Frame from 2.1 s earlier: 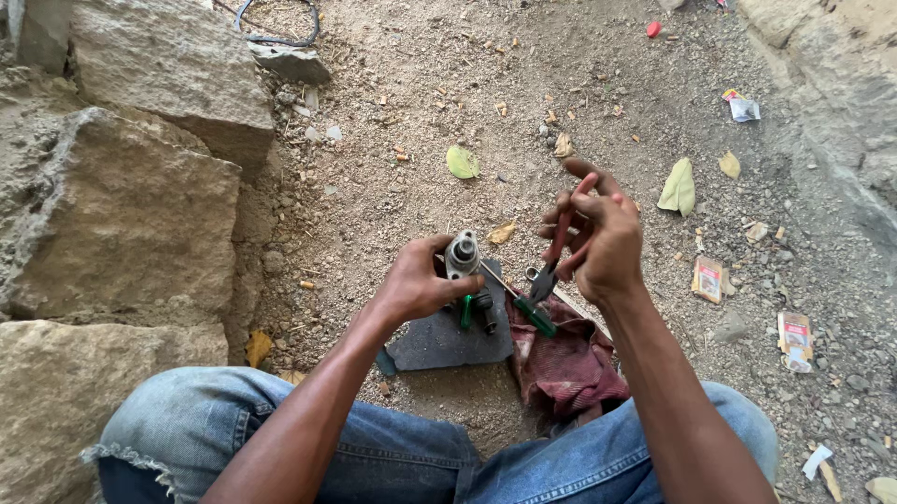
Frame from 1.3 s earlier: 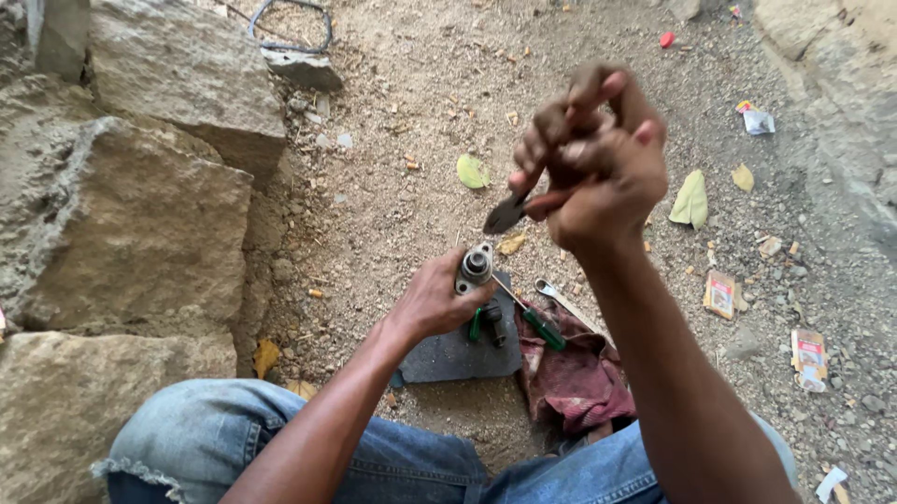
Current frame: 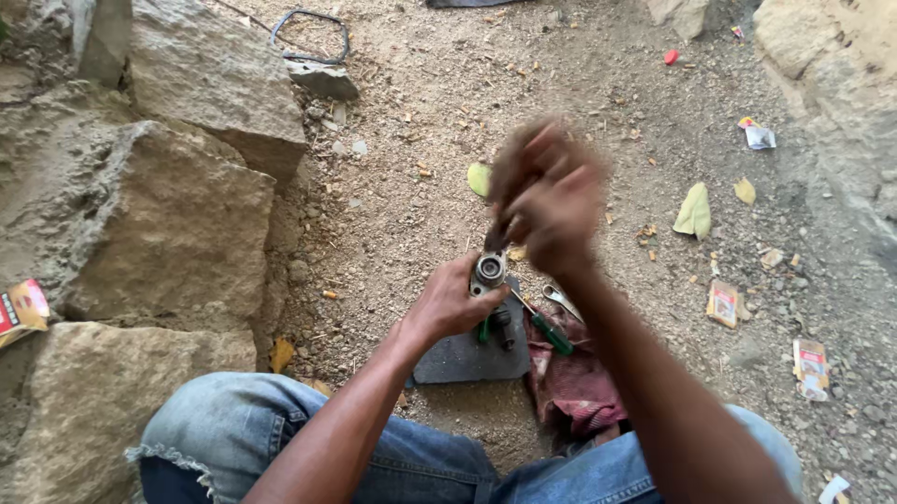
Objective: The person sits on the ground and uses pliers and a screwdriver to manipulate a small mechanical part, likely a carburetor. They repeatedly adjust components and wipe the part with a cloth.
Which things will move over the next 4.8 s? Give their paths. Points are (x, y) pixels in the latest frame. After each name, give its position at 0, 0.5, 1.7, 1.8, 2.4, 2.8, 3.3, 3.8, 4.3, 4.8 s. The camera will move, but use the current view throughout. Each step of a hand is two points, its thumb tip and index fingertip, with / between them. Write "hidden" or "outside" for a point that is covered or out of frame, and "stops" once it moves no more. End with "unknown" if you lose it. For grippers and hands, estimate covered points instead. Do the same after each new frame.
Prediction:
silver metal cylinder housing: (488, 272) (488, 271) (487, 273) (486, 276) (486, 275) (489, 273) (487, 274) (489, 276) (471, 264) (477, 266)
red-handled combination pliers: (510, 217) (509, 211) (494, 231) (499, 247) (501, 251) (513, 222) (544, 241) (539, 311) (536, 329) (551, 333)
push rod with black rubber boot: (502, 326) (502, 326) (502, 326) (502, 326) (502, 326) (502, 326) (502, 326) (502, 326) (502, 326) (510, 298)
left hand: (508, 292)/(492, 272) (507, 291)/(492, 270) (504, 294)/(489, 278) (509, 292)/(497, 272) (505, 295)/(495, 277) (508, 294)/(493, 273) (504, 294)/(491, 276) (503, 294)/(492, 276) (481, 281)/(463, 260) (488, 296)/(458, 247)
right hand: (527, 198)/(524, 174) (545, 201)/(543, 163) (532, 218)/(528, 186) (525, 224)/(524, 200) (510, 223)/(512, 205) (543, 199)/(538, 174) (561, 200)/(569, 167) (537, 323)/(530, 302) (522, 350)/(526, 311) (492, 317)/(495, 299)

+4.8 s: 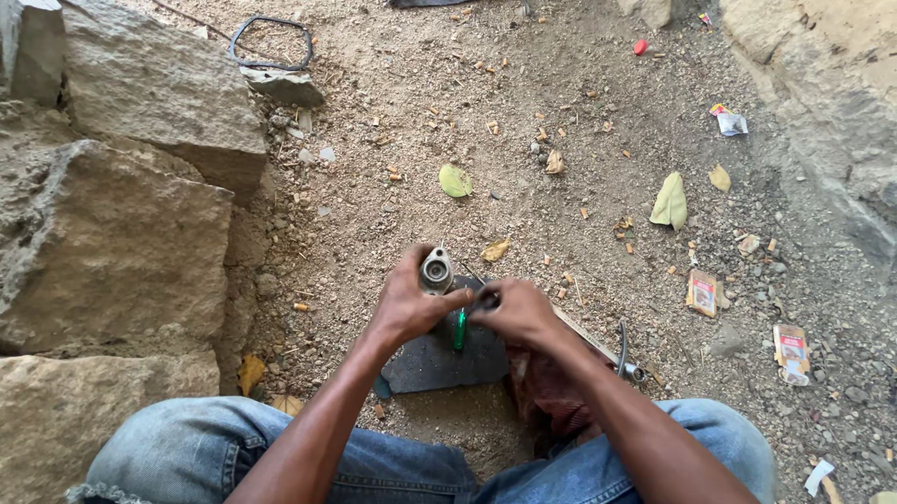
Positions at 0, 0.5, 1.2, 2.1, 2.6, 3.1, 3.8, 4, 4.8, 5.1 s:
silver metal cylinder housing: (436, 273) (431, 275) (433, 274) (437, 294) stops
red-handled combination pliers: (521, 337) (543, 345) stops
push rod with black rubber boot: (486, 300) (493, 269) (498, 274) (471, 259) (470, 262) (437, 243) (447, 245) (452, 250) (457, 281) (444, 279)
small metal circlip: hidden (477, 311) (477, 311) (477, 311) (477, 311) (480, 310) (492, 264) hidden hidden hidden
left hand: (465, 299)/(434, 251) (467, 290)/(439, 237) (478, 271)/(462, 243) (455, 249)/(467, 237) (443, 243)/(460, 244) (415, 224)/(425, 212) (433, 237)/(435, 217) (441, 246)/(434, 232) (454, 301)/(465, 281) (439, 290)/(434, 278)
right hand: (473, 319)/(476, 301) (513, 263)/(485, 262) (503, 252)/(485, 277) (505, 251)/(476, 268) (514, 236)/(490, 258) (477, 313)/(482, 303) (501, 267)/(496, 256) (493, 271)/(483, 269) (491, 292)/(490, 280) (483, 297)/(484, 283)

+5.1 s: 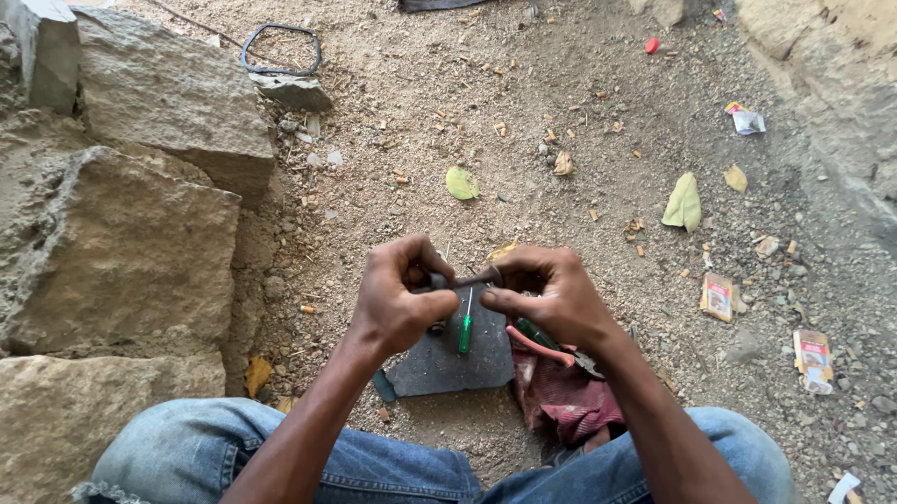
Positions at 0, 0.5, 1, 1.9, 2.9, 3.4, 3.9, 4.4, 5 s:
push rod with black rubber boot: (446, 281) (440, 276) (448, 291) (461, 301) (452, 295) (441, 284) (428, 228) (412, 220) (406, 219)
left hand: (444, 293)/(439, 280) (447, 290)/(437, 270) (464, 297)/(452, 280) (472, 306)/(459, 300) (469, 314)/(455, 303) (447, 307)/(465, 260) (440, 254)/(437, 195) (421, 242)/(410, 179) (415, 242)/(403, 176)
right hand: (489, 300)/(490, 286) (493, 292)/(489, 276) (481, 290)/(478, 276) (488, 298)/(481, 298) (488, 300)/(480, 289) (477, 295)/(468, 287) (457, 279)/(453, 244) (447, 339)/(437, 334) (582, 329)/(571, 314)

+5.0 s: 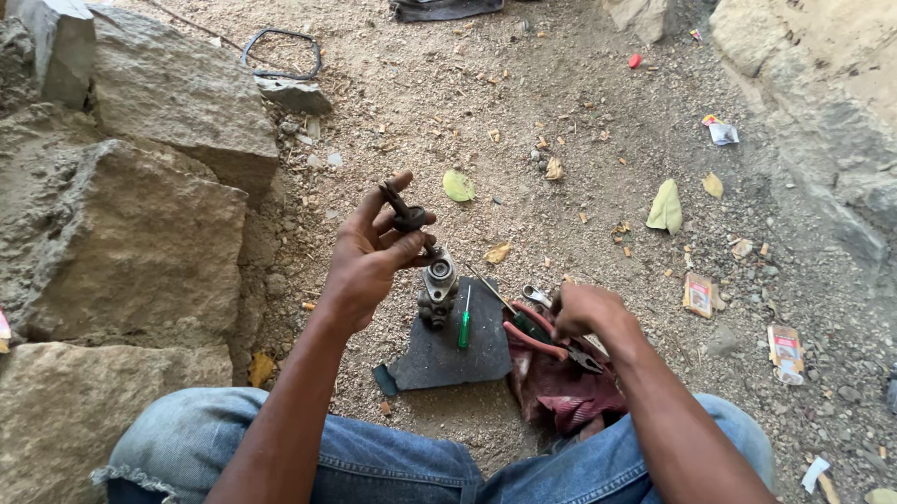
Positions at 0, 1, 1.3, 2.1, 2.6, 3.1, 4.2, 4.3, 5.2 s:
push rod with black rubber boot: (408, 218) (416, 223) (419, 224) (426, 227) (425, 226) (427, 235) (428, 237) (428, 234) (434, 241)
circlip pliers with one pink and one black handle: hidden hidden hidden (625, 344) (618, 277) (532, 310) (481, 266) (484, 263) (472, 265)
left hand: (416, 240)/(405, 177) (425, 243)/(417, 184) (426, 244)/(419, 184) (432, 251)/(428, 190) (433, 250)/(426, 190) (434, 258)/(429, 202) (435, 262)/(429, 202) (439, 257)/(434, 200) (431, 272)/(440, 221)
right hand: (572, 328)/(561, 314) (574, 341)/(581, 338) (582, 333)/(598, 334) (620, 301)/(621, 306) (668, 205)/(635, 221) (598, 260)/(572, 288) (468, 282)/(464, 261) (470, 279)/(465, 255) (453, 276)/(454, 261)

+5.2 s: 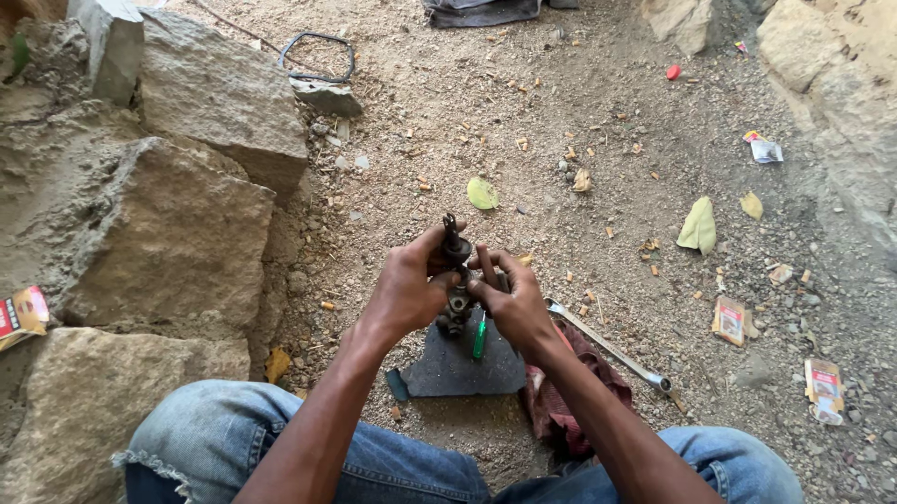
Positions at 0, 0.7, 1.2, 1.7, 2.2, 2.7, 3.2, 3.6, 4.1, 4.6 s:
circlip pliers with one pink and one black handle: (491, 276) (494, 278) (494, 275) (494, 274) (506, 266) (504, 269) (520, 283) (538, 270) (520, 235) (520, 230)
left hand: (450, 279)/(462, 228) (444, 282)/(458, 236) (449, 283)/(461, 237) (449, 280)/(456, 235) (453, 271)/(469, 248) (451, 290)/(463, 247) (457, 287)/(466, 247) (458, 283)/(465, 241) (458, 281)/(472, 242) (460, 279)/(471, 236)
right hand: (472, 284)/(473, 269) (473, 276)/(471, 265) (469, 276)/(477, 261) (469, 275)/(477, 258) (482, 269)/(489, 252) (478, 274)/(491, 252) (506, 280)/(525, 204) (558, 240)/(587, 181) (546, 179)/(583, 136) (545, 171)/(581, 135)

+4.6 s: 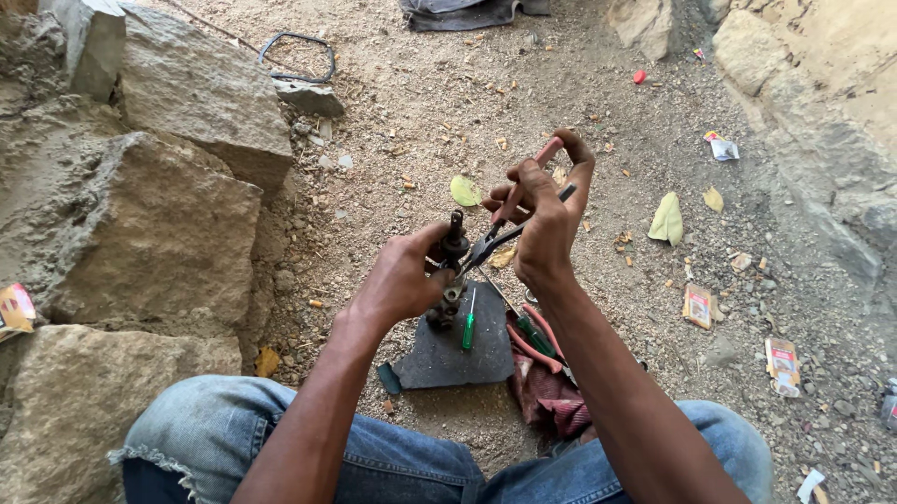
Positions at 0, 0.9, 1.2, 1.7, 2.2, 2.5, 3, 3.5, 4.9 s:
circlip pliers with one pink and one black handle: (505, 224) (502, 225) (498, 222) (502, 209) (505, 210) (506, 205) (506, 204) (488, 204) (494, 223)
left hand: (447, 274)/(456, 232) (448, 274)/(459, 235) (443, 274)/(455, 234) (444, 273)/(456, 230) (447, 274)/(461, 239) (439, 279)/(453, 239) (443, 264)/(426, 238) (433, 263)/(448, 258) (441, 263)/(452, 249)
right hand: (527, 166)/(560, 133) (520, 164)/(560, 133) (502, 161)/(544, 135) (483, 175)/(526, 140) (490, 186)/(523, 149) (487, 187)/(515, 147) (487, 178)/(502, 151) (467, 176)/(484, 153) (472, 204)/(501, 179)

